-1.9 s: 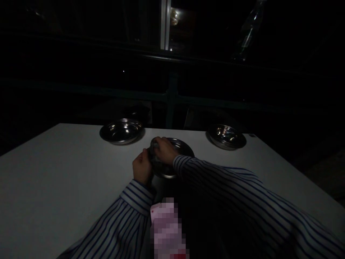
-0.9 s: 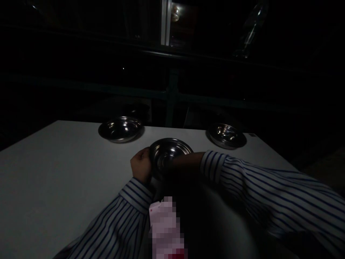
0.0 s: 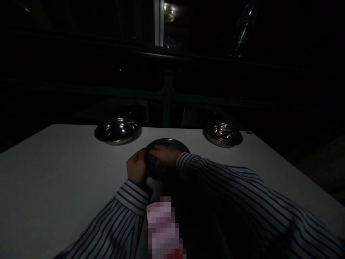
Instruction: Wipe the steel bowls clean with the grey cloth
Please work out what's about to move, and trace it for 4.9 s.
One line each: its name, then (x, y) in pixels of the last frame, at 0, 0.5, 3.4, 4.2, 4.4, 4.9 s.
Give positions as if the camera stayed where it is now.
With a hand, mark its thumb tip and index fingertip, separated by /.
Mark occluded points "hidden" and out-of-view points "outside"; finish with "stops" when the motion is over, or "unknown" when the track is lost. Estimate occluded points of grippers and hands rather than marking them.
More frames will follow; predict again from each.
grey cloth: (153, 158) (151, 166) (159, 161) (150, 154) (154, 165) (151, 159)
left hand: (145, 151)/(147, 149) (138, 148)/(146, 152) (140, 151)/(143, 148) stops
right hand: (157, 161)/(151, 158) (148, 167)/(142, 161) (164, 174)/(159, 174) (153, 155)/(151, 152) (160, 172)/(156, 174) (156, 162)/(152, 162)

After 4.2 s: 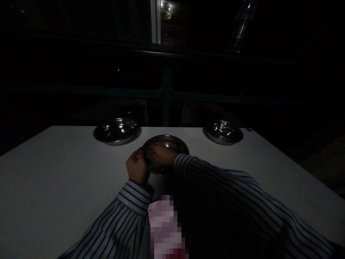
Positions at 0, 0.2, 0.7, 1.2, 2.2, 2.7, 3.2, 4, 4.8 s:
grey cloth: (150, 153) (154, 164) (151, 159) (166, 138) (147, 141) (146, 161) (148, 155) (143, 154) (172, 159)
left hand: (141, 151)/(143, 148) (140, 151)/(142, 148) (142, 150)/(144, 148) (143, 152)/(144, 149) (138, 149)/(144, 149) (135, 148)/(142, 151) (140, 150)/(141, 148) (137, 148)/(145, 153) (141, 149)/(142, 147)
right hand: (153, 155)/(151, 151) (160, 171)/(157, 173) (156, 162)/(152, 161) (168, 142)/(164, 143) (148, 148)/(145, 140) (146, 163)/(145, 165) (153, 157)/(149, 154) (150, 154)/(145, 149) (179, 172)/(174, 172)

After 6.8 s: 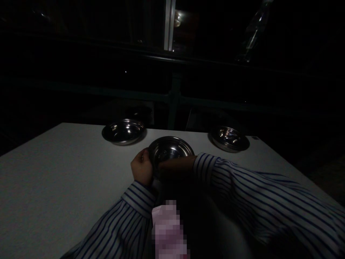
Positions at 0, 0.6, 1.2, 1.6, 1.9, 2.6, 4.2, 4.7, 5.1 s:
steel bowl: (171, 157) (170, 153) (167, 153) (169, 153) (176, 163) (175, 163) (175, 161) stops
grey cloth: (160, 170) (168, 142) (180, 144) (192, 147) (185, 152) (169, 176) hidden hidden hidden
left hand: (147, 151)/(149, 149) (148, 147)/(148, 143) (144, 148)/(144, 142) (145, 148)/(146, 143) (153, 148)/(156, 148) (148, 147)/(153, 151) (152, 156)/(154, 152) stops
right hand: (157, 175)/(158, 173) (171, 147)/(167, 144) (181, 151)/(177, 148) (195, 151)/(189, 142) (187, 156)/(182, 148) (168, 172)/(166, 167) unknown

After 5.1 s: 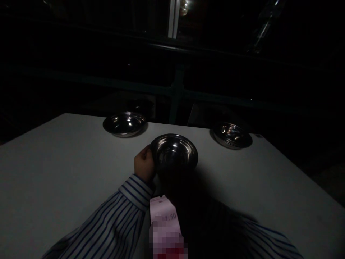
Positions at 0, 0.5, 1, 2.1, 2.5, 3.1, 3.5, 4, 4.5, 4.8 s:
right hand: (168, 180)/(159, 174) (169, 181)/(161, 175) (168, 180)/(158, 172) (176, 182)/(169, 172) (176, 179)/(169, 172) (185, 182)/(180, 174) (185, 184)/(179, 175) (186, 184)/(182, 175) (194, 174)/(188, 169) (195, 173)/(190, 170)

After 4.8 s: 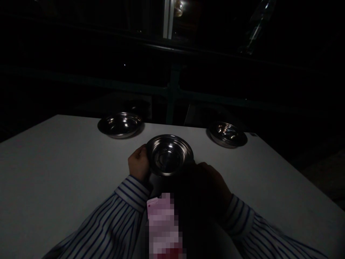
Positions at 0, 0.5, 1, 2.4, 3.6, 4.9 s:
grey cloth: (194, 170) (191, 159) (192, 158) (190, 149) (176, 135) (141, 154)
left hand: (145, 148)/(146, 145) (145, 148)/(147, 145) (146, 148)/(148, 145) (146, 146)/(149, 145) (146, 144)/(148, 144) (131, 139)/(143, 148)
right hand: (191, 173)/(186, 170) (193, 169)/(188, 167) (191, 161)/(189, 163) (187, 149)/(185, 150) (176, 137)/(173, 138) (145, 161)/(143, 161)

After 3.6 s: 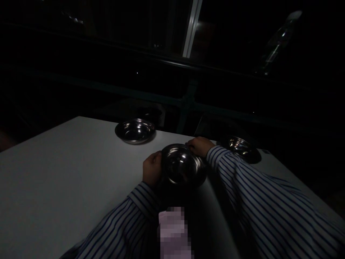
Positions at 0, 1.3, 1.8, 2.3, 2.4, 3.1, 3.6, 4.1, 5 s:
steel bowl: (183, 165) (182, 170) (183, 170) (182, 170) (182, 169) (180, 157) (193, 157) (189, 154) (189, 154)
grey cloth: (190, 146) (157, 163) (161, 173) (204, 182) (214, 184) (241, 180) (244, 176) (249, 174) (231, 159)
left hand: (162, 153)/(163, 153) (151, 147)/(159, 157) (162, 155)/(162, 158) (164, 156)/(166, 158) (163, 155)/(164, 155) (164, 151)/(163, 151) (191, 148)/(184, 142) (243, 173)/(247, 167) (231, 145)/(225, 146)
right hand: (190, 148)/(187, 149) (162, 170)/(159, 170) (168, 183)/(161, 180) unknown

